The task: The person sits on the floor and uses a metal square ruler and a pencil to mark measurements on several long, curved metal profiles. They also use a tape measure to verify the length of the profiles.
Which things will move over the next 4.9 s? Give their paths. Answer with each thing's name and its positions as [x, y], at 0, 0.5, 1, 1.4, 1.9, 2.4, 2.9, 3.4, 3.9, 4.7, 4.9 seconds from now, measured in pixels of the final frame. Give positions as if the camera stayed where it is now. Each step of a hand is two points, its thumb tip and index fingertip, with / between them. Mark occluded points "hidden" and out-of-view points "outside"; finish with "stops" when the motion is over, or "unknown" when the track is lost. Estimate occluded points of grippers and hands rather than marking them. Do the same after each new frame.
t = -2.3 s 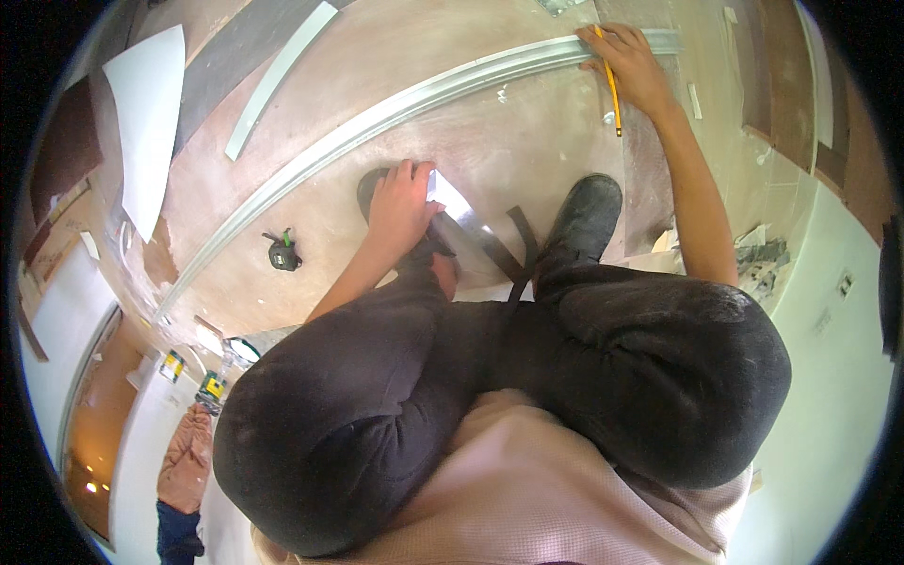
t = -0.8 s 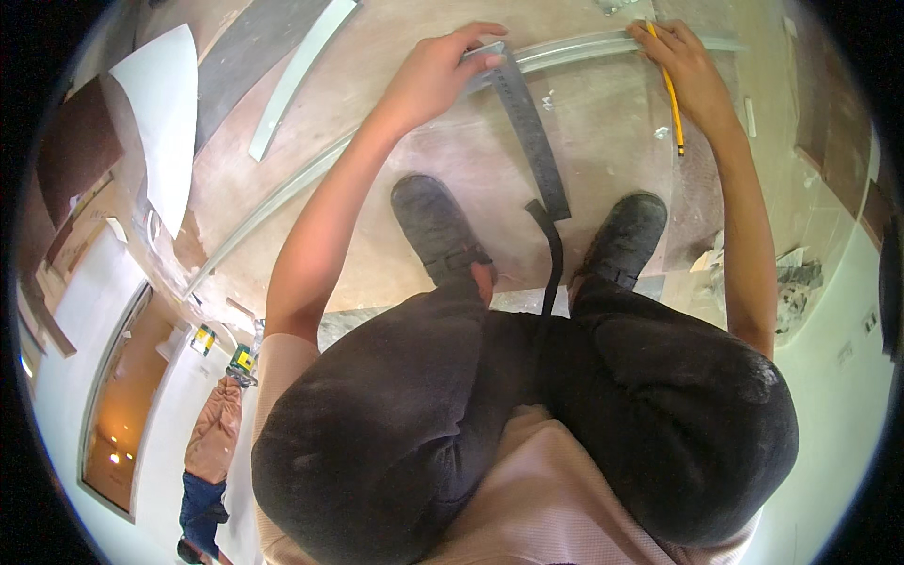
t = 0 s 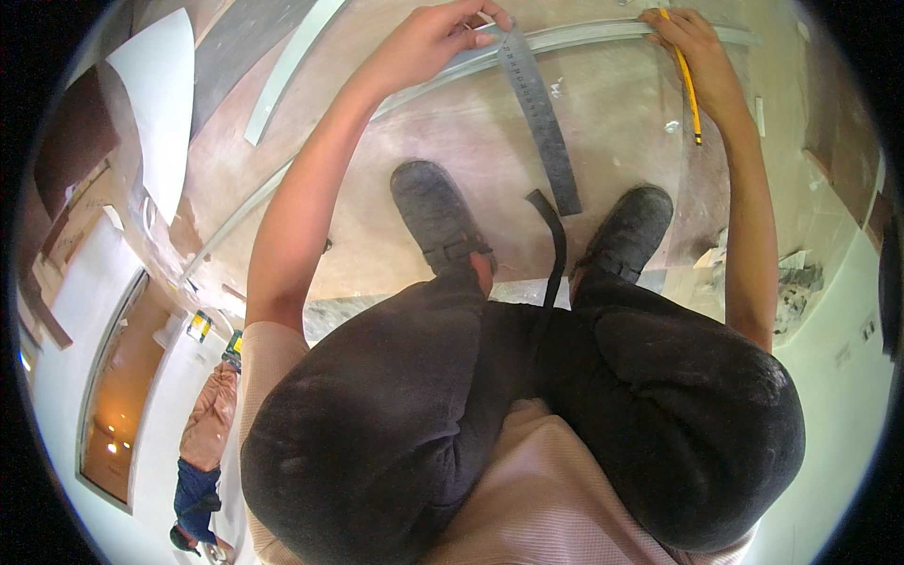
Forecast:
metal try square: [531, 92] [533, 96] [536, 84] [537, 96] [532, 100] [533, 108] [527, 91] [513, 91] [524, 89] [523, 85] [518, 81]
yellow pencil: [688, 81] [689, 80] [689, 81] [687, 81] [683, 85] [676, 91] [676, 78] [658, 73] [670, 77] [550, 149] [536, 140]
long silver metal profile: [438, 76] [423, 84] [420, 88] [462, 71] [480, 70] [475, 70] [466, 56] [438, 79] [462, 62] [469, 74] [469, 74]
left hand: [486, 35]/[501, 23] [491, 36]/[507, 25] [490, 26]/[506, 16] [500, 48]/[510, 30] [497, 79]/[520, 44] [491, 86]/[531, 59] [477, 65]/[507, 29] [471, 66]/[471, 32] [481, 64]/[481, 27] [475, 61]/[497, 22] [480, 57]/[506, 22]
right hand: [661, 43]/[646, 19] [663, 39]/[645, 12] [663, 43]/[645, 16] [666, 48]/[644, 19] [667, 54]/[645, 25] [660, 59]/[644, 34] [659, 44]/[641, 15] [636, 44]/[625, 20] [648, 44]/[641, 19] [532, 104]/[544, 74] [519, 96]/[534, 66]

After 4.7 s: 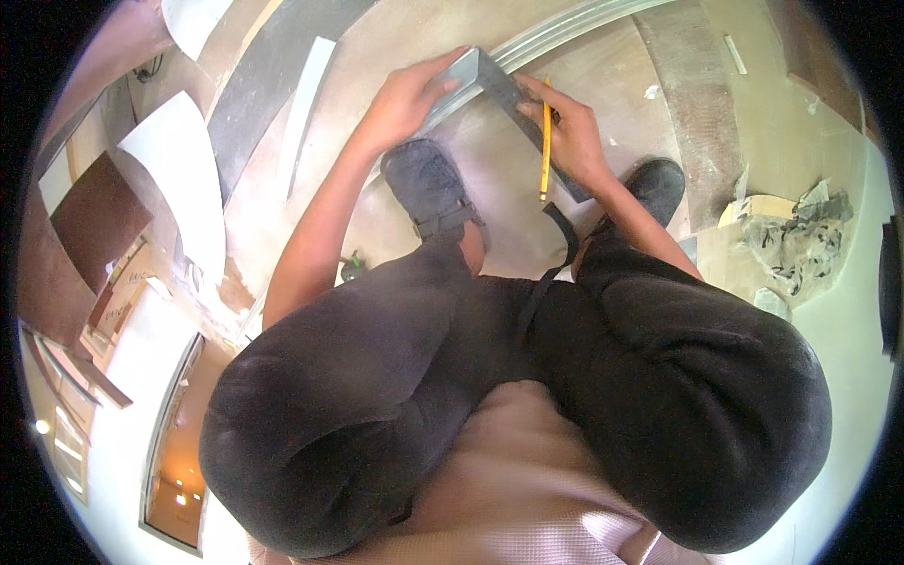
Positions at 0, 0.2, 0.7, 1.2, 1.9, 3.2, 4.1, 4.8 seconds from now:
yellow pencil: [547, 148] [532, 144] [517, 137] [525, 137] [533, 137] [561, 136] [571, 115] [571, 122]
left hand: [456, 87]/[465, 46] [459, 82]/[471, 44] [462, 89]/[463, 53] [463, 88]/[464, 55] [467, 84]/[470, 55] [494, 94]/[470, 54] stops
right hand: [518, 111]/[521, 80] [505, 107]/[510, 76] [501, 100]/[503, 79] [503, 101]/[502, 82] [504, 101]/[504, 82] [535, 87]/[535, 69] [521, 90]/[525, 78] [522, 96]/[519, 76]

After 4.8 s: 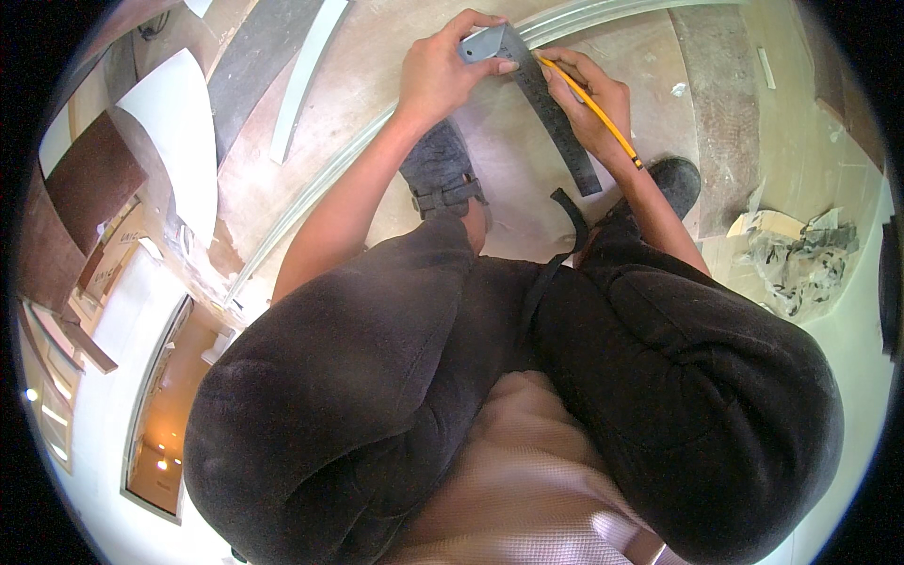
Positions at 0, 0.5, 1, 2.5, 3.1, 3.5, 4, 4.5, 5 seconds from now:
yellow pencil: [593, 107] [593, 107] [596, 105] [599, 99] [600, 94] [600, 96] [600, 91] [606, 96] [600, 88]

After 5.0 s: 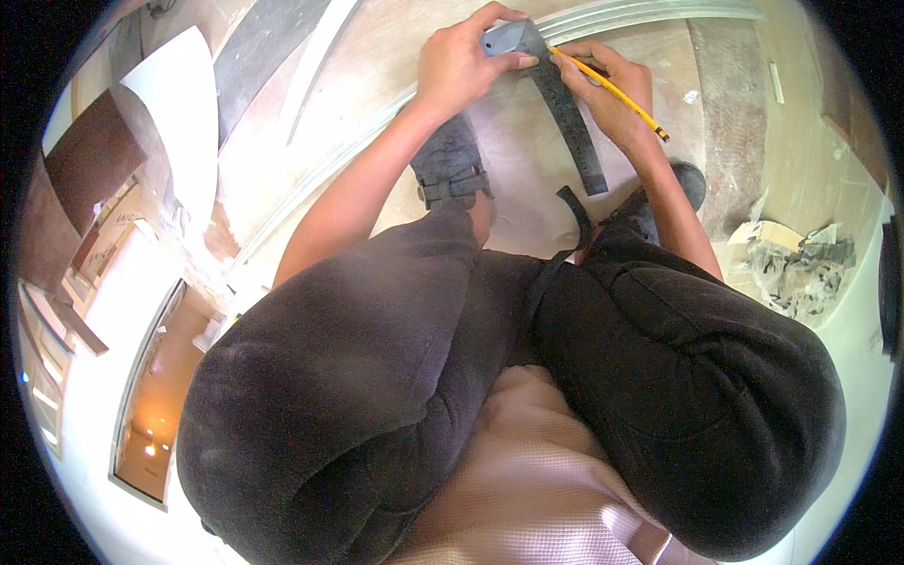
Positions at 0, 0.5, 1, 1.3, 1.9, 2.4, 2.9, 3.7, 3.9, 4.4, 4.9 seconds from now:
metal try square: [554, 88] [553, 85] [549, 85] [555, 84] [541, 76] [515, 62] [527, 55] [530, 51] [539, 42] [537, 48] [524, 49]
yellow pencil: [613, 89] [621, 81] [611, 87] [642, 98] [592, 69] [585, 41] [578, 39] [568, 30] [572, 28] [587, 33] [572, 34]
long silver metal profile: [551, 30] [551, 30] [551, 30] [551, 30] [543, 30] [519, 22] [486, 39] [468, 49] [474, 46] [478, 42] [531, 10]
left hand: [531, 56]/[516, 15] [532, 58]/[517, 16] [526, 57]/[513, 17] [529, 56]/[517, 19] [516, 56]/[503, 13] [484, 39]/outside [504, 27]/outside [504, 19]/outside [510, 16]/outside [508, 23]/[499, 1] [498, 22]/outside
right hand: [556, 62]/[560, 49] [561, 54]/[563, 45] [554, 63]/[560, 57] [575, 60]/[579, 44] [579, 43]/[569, 27] [564, 14]/[552, 3] [565, 8]/outside [556, 22]/outside [556, 25]/outside [569, 21]/outside [574, 17]/outside

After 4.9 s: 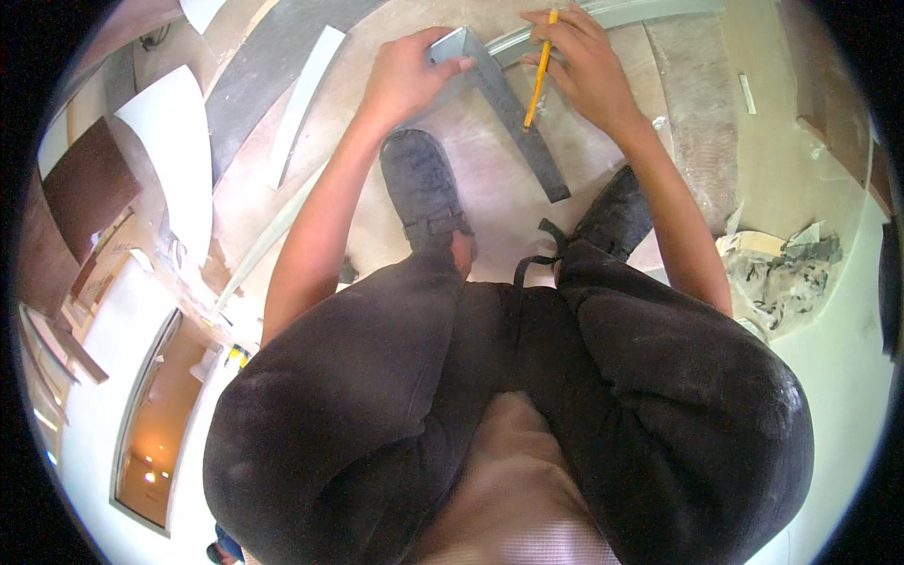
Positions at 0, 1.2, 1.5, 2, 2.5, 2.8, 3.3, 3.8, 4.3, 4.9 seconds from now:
metal try square: [497, 89] [462, 112] [347, 108] [430, 39] [441, 32] [438, 34] [460, 37] stops
yellow pencil: [541, 73] [530, 161] [591, 82] [546, 108] [540, 83] [538, 78] [547, 93] stops
long silver metal profile: [501, 52] [470, 72] [470, 72] [470, 72] [396, 112] [387, 119] [387, 124] stops
left hand: [472, 64]/[453, 38] [413, 86]/[416, 21] [436, 118]/[433, 93] [484, 127]/[462, 106] [480, 124]/[473, 81] [474, 111]/[471, 64] [473, 115]/[478, 61] [476, 109]/[475, 59] stops
right hand: [543, 56]/[535, 36] [501, 121]/[527, 119] [546, 34]/[544, 14] [512, 94]/[510, 62] [499, 75]/[502, 40] [495, 71]/[497, 31] [503, 80]/[506, 44] [505, 75]/[504, 45] [514, 69]/[515, 47] [509, 73]/[512, 43]

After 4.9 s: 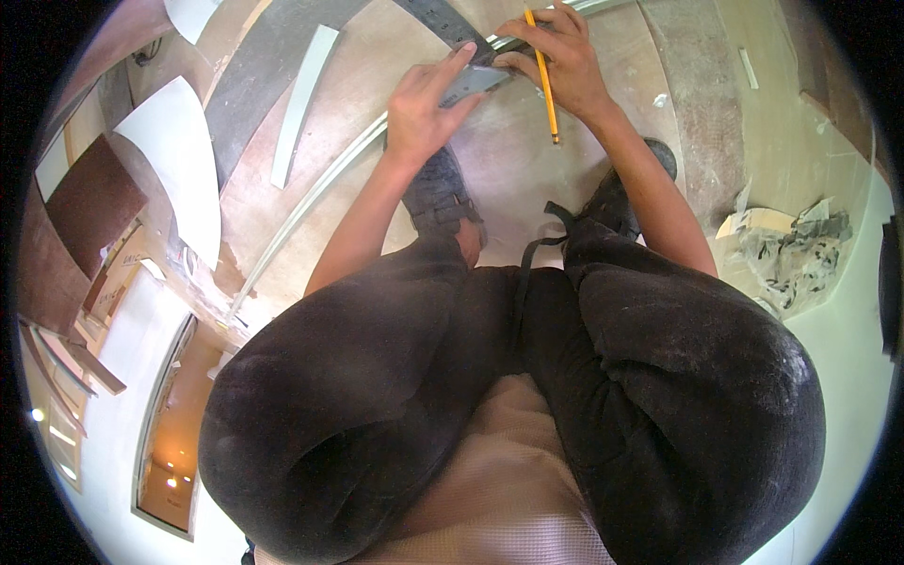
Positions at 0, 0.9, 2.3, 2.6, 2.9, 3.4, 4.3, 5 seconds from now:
metal try square: [452, 27] [455, 32] [460, 36] [467, 45] [466, 46] [459, 41] [466, 42] [469, 37]
yellow pencil: [544, 76] [548, 77] [548, 78] [546, 85] [546, 86] [536, 86] [536, 80] [525, 66]
left hand: [479, 96]/[471, 48] [474, 95]/[473, 50] [473, 95]/[471, 50] [477, 92]/[440, 52] [478, 93]/[436, 55] [473, 86]/[442, 61] [486, 102]/[467, 61] [473, 106]/[465, 73]
right hand: [504, 58]/[505, 29] [504, 62]/[503, 31] [503, 65]/[502, 31] [510, 76]/[499, 36] [510, 74]/[499, 37] [495, 62]/[494, 36] [491, 43]/[496, 35] [505, 53]/[504, 23]

